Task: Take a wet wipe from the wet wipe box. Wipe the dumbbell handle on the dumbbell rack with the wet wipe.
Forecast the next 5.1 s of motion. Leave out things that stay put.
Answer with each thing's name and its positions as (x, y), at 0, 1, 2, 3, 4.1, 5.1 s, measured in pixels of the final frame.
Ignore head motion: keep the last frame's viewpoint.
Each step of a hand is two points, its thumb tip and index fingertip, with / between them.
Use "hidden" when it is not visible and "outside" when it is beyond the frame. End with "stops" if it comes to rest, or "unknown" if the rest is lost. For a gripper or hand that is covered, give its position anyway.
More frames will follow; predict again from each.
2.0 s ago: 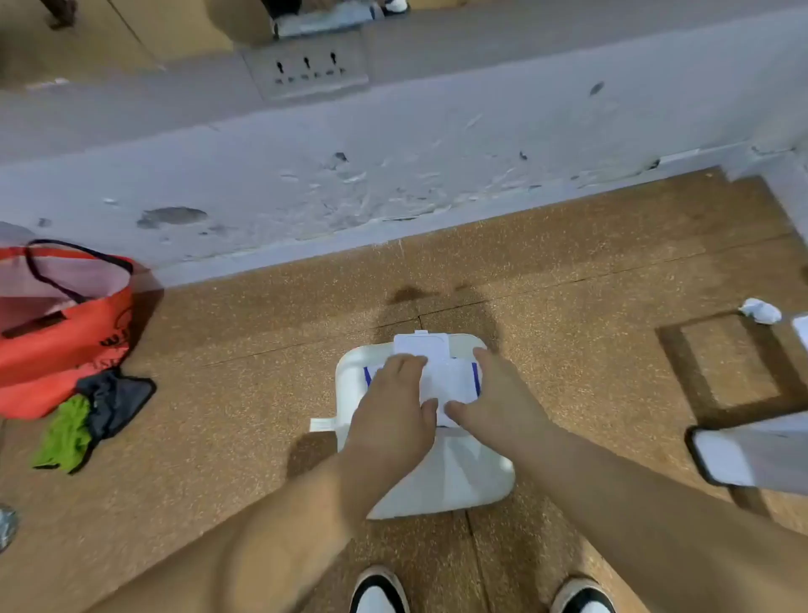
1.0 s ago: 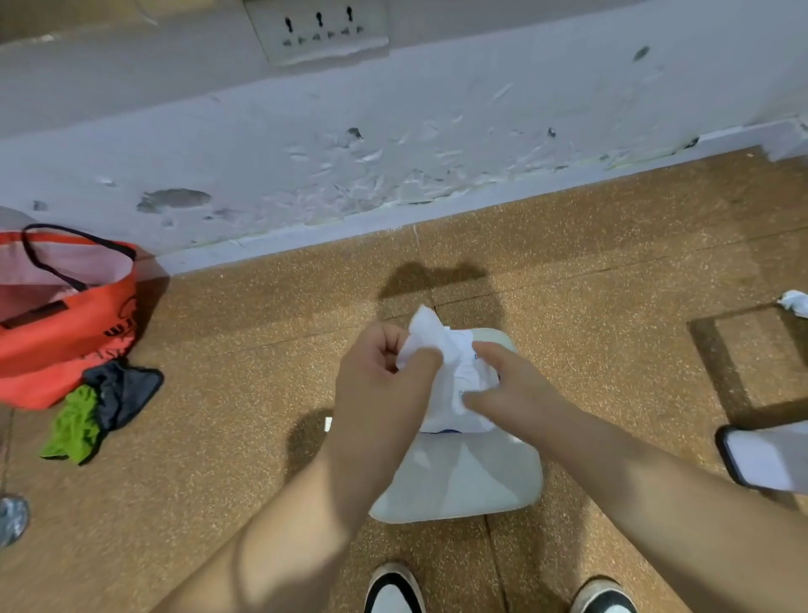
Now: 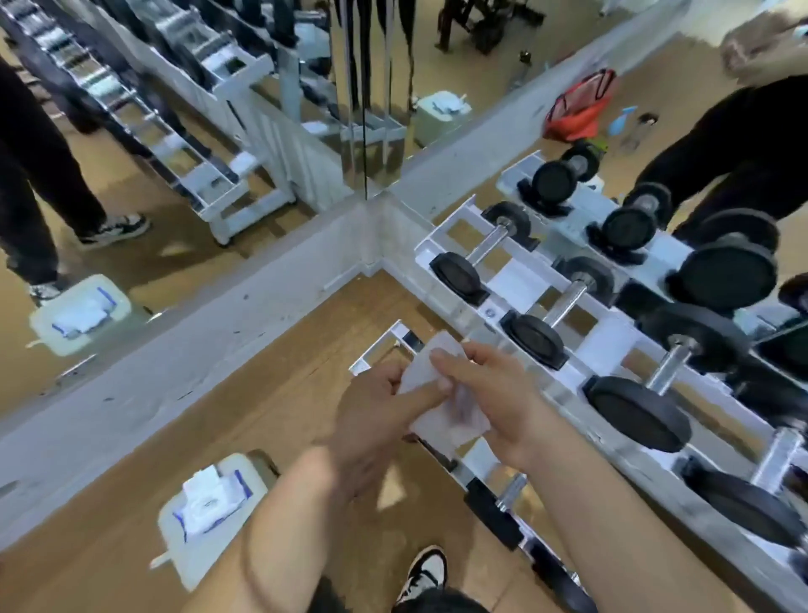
white wet wipe: (442, 398) (537, 239) (502, 235) (503, 250) (505, 236) (500, 255)
left hand: (456, 382)/(436, 390) (537, 221)/(539, 231) (490, 236)/(499, 236) (517, 239)/(512, 242) (500, 236)/(500, 225) (526, 225)/(513, 234)
right hand: (432, 358)/(435, 366) (574, 215)/(559, 231) (467, 264)/(489, 252) (465, 261)/(490, 252) (468, 260)/(495, 261) (465, 257)/(487, 265)

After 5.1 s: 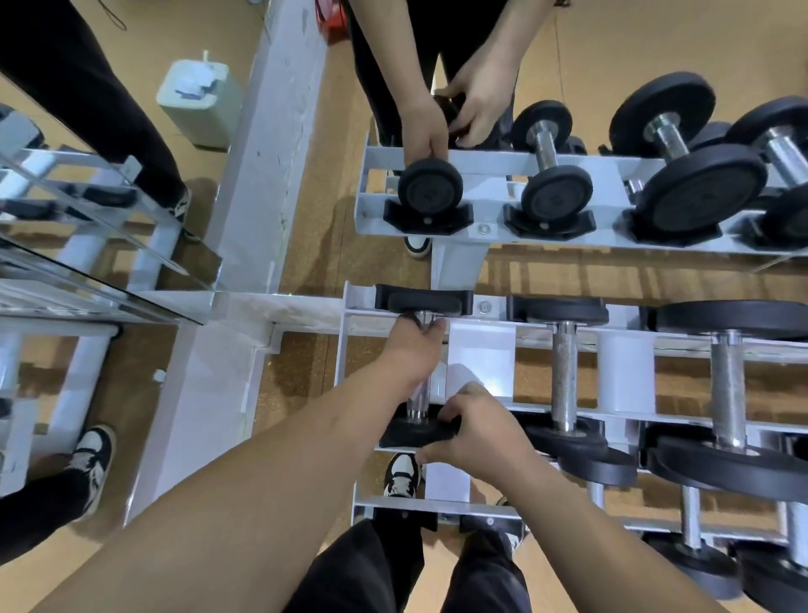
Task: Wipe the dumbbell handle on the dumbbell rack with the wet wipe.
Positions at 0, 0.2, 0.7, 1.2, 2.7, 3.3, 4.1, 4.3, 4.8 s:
white wet wipe: (438, 377) (429, 373) (429, 379) (555, 405) hidden (553, 366) (586, 388) (601, 353) (554, 371)
left hand: (441, 317)/(429, 326) (435, 374)/(421, 370) (432, 384)/(424, 364) (565, 352)/(581, 367) (570, 419)/(543, 398) (581, 424)/(527, 394) (584, 425)/(517, 387) (584, 424)/(516, 389) (544, 420)/(507, 387)
right hand: (412, 457)/(439, 419) (411, 457)/(438, 441) (415, 460)/(431, 447) (581, 368)/(534, 374) (565, 337)/(545, 340) (580, 343)/(563, 342) (591, 376)/(574, 384) (599, 347)/(582, 338) (561, 336)/(557, 343)

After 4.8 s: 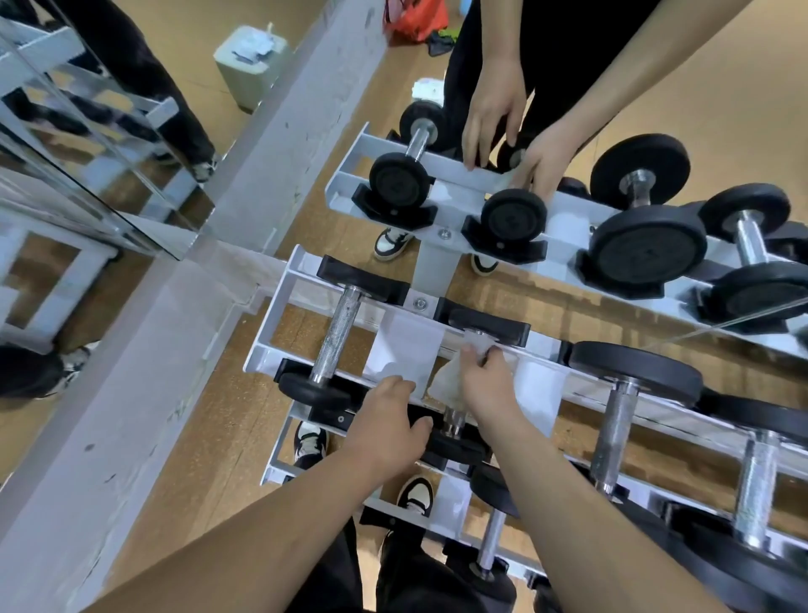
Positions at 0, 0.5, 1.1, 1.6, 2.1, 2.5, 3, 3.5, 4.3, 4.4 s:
white wet wipe: (457, 373) (449, 392) (450, 391) (452, 375) (465, 388) (471, 391) (479, 395) (489, 399) (684, 488) (657, 456)
left hand: (428, 412)/(410, 377) (417, 416)/(420, 387) (421, 416)/(418, 400) (430, 398)/(429, 369) (474, 407)/(461, 395) (487, 363)/(466, 353) (486, 350)/(471, 348) (471, 399)/(480, 399) (729, 495)/(687, 475) (673, 456)/(651, 436)
right hand: (469, 341)/(470, 350) (454, 375)/(469, 374) (449, 395)/(460, 391) (459, 350)/(475, 353) (481, 374)/(471, 383) (512, 405)/(497, 397) (528, 416)/(513, 413) (544, 458)/(545, 444) (700, 443)/(686, 458) (687, 435)/(669, 445)

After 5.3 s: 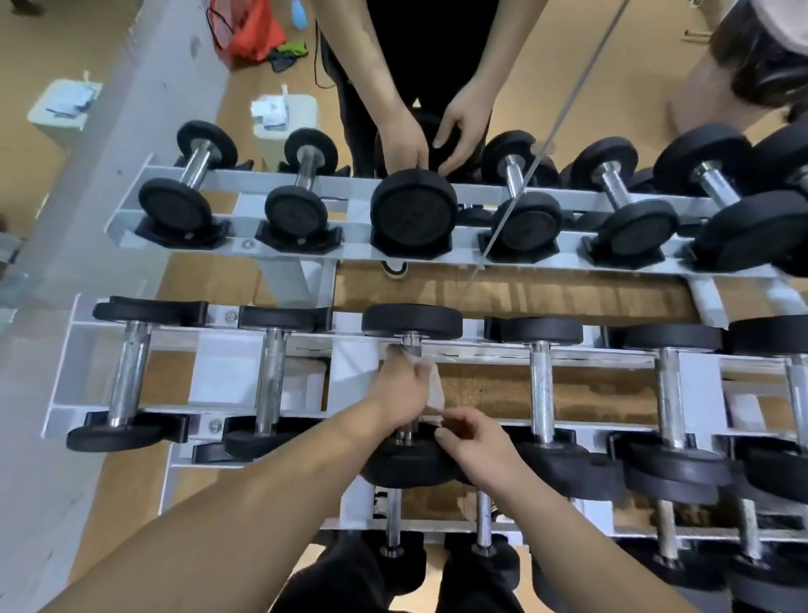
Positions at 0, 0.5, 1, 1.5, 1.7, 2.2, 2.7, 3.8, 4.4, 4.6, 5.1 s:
white wet wipe: (429, 383) (418, 392) (411, 363) (411, 382) (412, 381) (427, 374) (422, 389) (411, 407) (404, 375) (397, 377) (413, 365)
left hand: (426, 356)/(407, 357) (425, 402)/(405, 397) (403, 367)/(396, 367) (390, 363)/(378, 347) (405, 376)/(401, 388) (436, 343)/(413, 344) (437, 355)/(428, 352) (408, 418)/(412, 409) (387, 367)/(381, 365) (369, 362)/(362, 358) (403, 340)/(411, 337)
right hand: (437, 427)/(440, 413) (446, 417)/(443, 411) (416, 361)/(419, 365) (422, 371)/(440, 374) (441, 379)/(449, 369) (443, 401)/(435, 399) (443, 406)/(432, 409) (416, 403)/(420, 402) (442, 362)/(446, 355) (420, 365)/(418, 368) (412, 349)/(411, 344)

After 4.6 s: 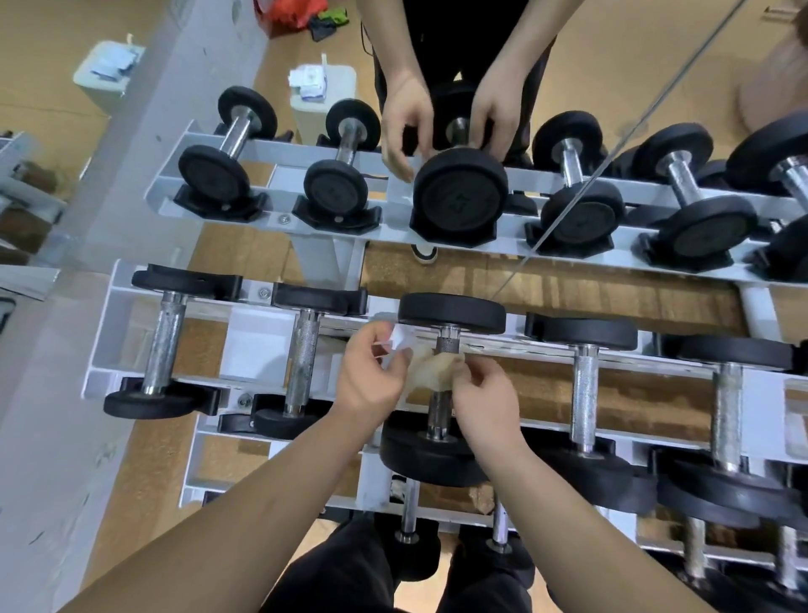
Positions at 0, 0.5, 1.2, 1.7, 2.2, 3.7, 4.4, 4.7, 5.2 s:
white wet wipe: (432, 372) (448, 360) (441, 374) (466, 386) (455, 387) (668, 442) (601, 393) (593, 391) (562, 383)
left hand: (403, 354)/(396, 348) (440, 334)/(449, 331) (433, 397)/(422, 407) (463, 362)/(449, 363) (463, 417)/(460, 408) (708, 463)/(668, 441) (582, 390)/(580, 367) (570, 414)/(564, 390) (553, 416)/(547, 396)
right hand: (457, 361)/(455, 364) (448, 343)/(447, 338) (443, 391)/(454, 389) (485, 405)/(476, 403) (473, 398)/(464, 408) (679, 425)/(671, 436) (623, 379)/(627, 388) (624, 380)/(619, 373) (559, 354)/(558, 359)

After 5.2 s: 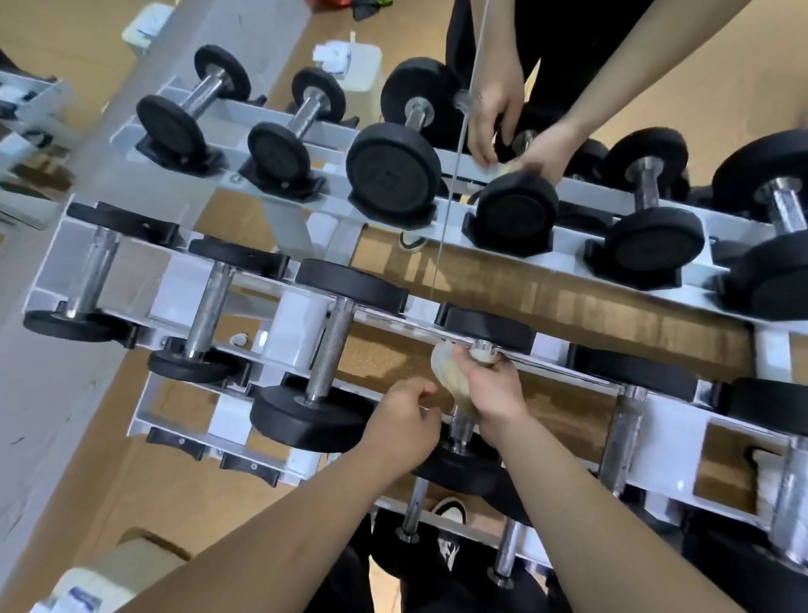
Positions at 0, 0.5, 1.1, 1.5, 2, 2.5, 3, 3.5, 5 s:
white wet wipe: (453, 375) (444, 396) (450, 384) (478, 420) (483, 425) (486, 419) (455, 365) (476, 346) (489, 361)
left hand: (433, 406)/(436, 386) (419, 412)/(423, 397) (448, 401)/(446, 388) (485, 410)/(486, 385) (473, 430)/(476, 423) (494, 438)/(466, 401) (436, 354)/(430, 356) (482, 376)/(464, 351) (490, 378)/(482, 384)
right hand: (454, 345)/(460, 353) (453, 377)/(469, 381) (458, 390)/(466, 392) (512, 398)/(499, 400) (514, 410)/(501, 406) (513, 415)/(499, 415) (515, 422)/(504, 421) (517, 433)/(503, 435) (494, 457)/(485, 463)

